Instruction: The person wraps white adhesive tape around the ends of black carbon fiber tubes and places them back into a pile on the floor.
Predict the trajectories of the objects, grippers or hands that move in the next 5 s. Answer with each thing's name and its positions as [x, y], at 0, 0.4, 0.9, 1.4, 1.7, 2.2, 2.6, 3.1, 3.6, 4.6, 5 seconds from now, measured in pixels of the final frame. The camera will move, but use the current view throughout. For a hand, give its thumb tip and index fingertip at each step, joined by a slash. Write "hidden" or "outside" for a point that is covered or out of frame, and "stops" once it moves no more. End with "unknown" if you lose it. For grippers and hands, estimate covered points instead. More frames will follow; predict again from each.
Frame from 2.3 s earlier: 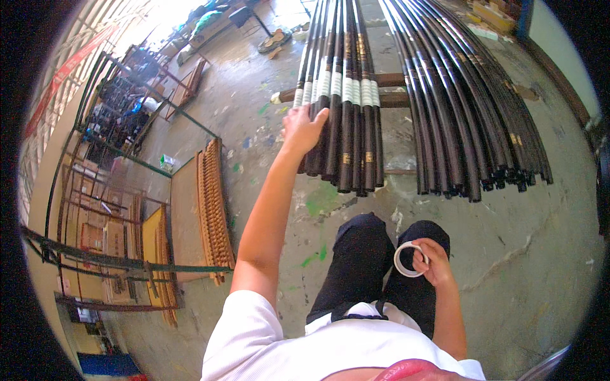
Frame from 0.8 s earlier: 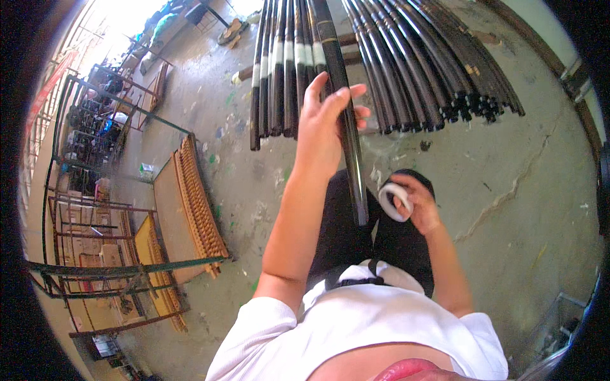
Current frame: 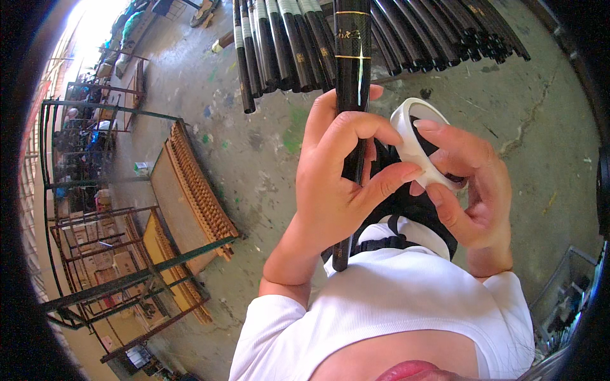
black carbon fiber tube: [353, 86] [364, 94] [389, 105] [400, 98] [408, 99] [414, 102] [417, 103] [415, 105] [374, 131] [353, 135] [362, 139]
roll of white tape: [427, 145] [417, 152] [452, 135] [462, 142] [468, 143] [474, 148] [476, 150] [472, 150] [447, 143] [451, 153] [441, 150]
left hand: [413, 165]/[390, 135] [392, 159]/[377, 128] [396, 170]/[372, 128] [403, 171]/[385, 120] [407, 173]/[392, 119] [411, 176]/[398, 123] [412, 175]/[400, 123] [409, 179]/[391, 124] [390, 192]/[350, 127] [360, 187]/[353, 149] [349, 179]/[364, 155]
right hand: [432, 190]/[424, 123] [426, 162]/[425, 153] [408, 132]/[417, 136] [414, 122]/[424, 138] [424, 122]/[432, 141] [431, 128]/[438, 147] [435, 130]/[440, 148] [433, 133]/[438, 148] [430, 143]/[437, 143] [437, 145]/[458, 156] [424, 146]/[445, 154]

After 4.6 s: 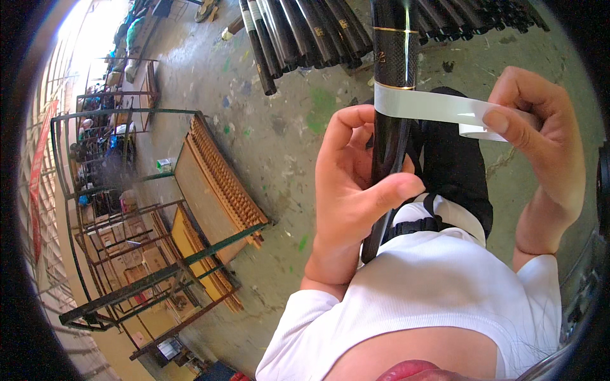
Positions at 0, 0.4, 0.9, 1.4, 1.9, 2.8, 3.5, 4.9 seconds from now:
black carbon fiber tube: [394, 105] [403, 109] [399, 107] [415, 109] [428, 106] [426, 110] [455, 102] [444, 89]
roll of white tape: [498, 125] [488, 121] [470, 121] [453, 135] [415, 115] [437, 117] [439, 120] [469, 96]
left hand: [409, 162]/[392, 121] [397, 153]/[404, 128] [404, 151]/[395, 123] [408, 163]/[398, 125] [417, 159]/[396, 126] [435, 169]/[414, 140] [422, 180]/[431, 143] [442, 183]/[407, 139]
right hand: [484, 115]/[503, 129] [472, 116]/[490, 126] [452, 118]/[472, 125] [433, 111]/[434, 116] [439, 115]/[423, 98] [438, 123]/[425, 104] [457, 124]/[436, 96] [460, 107]/[444, 87]

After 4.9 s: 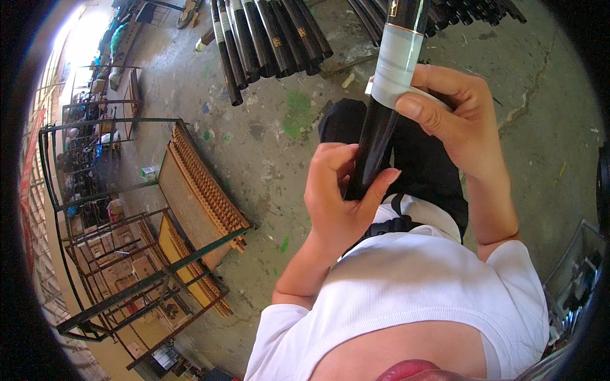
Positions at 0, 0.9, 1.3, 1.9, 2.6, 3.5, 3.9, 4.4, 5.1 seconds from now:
black carbon fiber tube: [389, 90] [395, 104] [401, 107] [386, 117] [359, 117] [275, 46] [212, 36] [226, 20] [220, 13]
roll of white tape: [412, 95] [368, 108] [370, 111] [421, 117] hidden [402, 125] [408, 136] [406, 132] [403, 134]
left hand: [395, 185]/[357, 143] [361, 201]/[382, 160] [374, 198]/[370, 153] [370, 186]/[367, 148] [364, 187]/[340, 135] [293, 117]/[307, 78] [238, 61]/[224, 52] [240, 32]/[227, 36] outside
right hand: [401, 108]/[386, 89] [406, 120]/[391, 107] [407, 133]/[384, 109] [396, 142]/[386, 124] [400, 82]/[403, 81] [406, 105]/[401, 119] [411, 117]/[406, 123] [409, 112]/[404, 118] [407, 114]/[399, 118]

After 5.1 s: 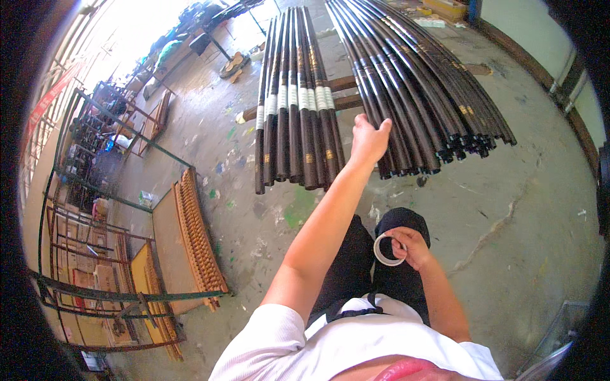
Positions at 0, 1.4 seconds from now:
left hand: [388, 119]/[365, 116] [384, 119]/[386, 127]

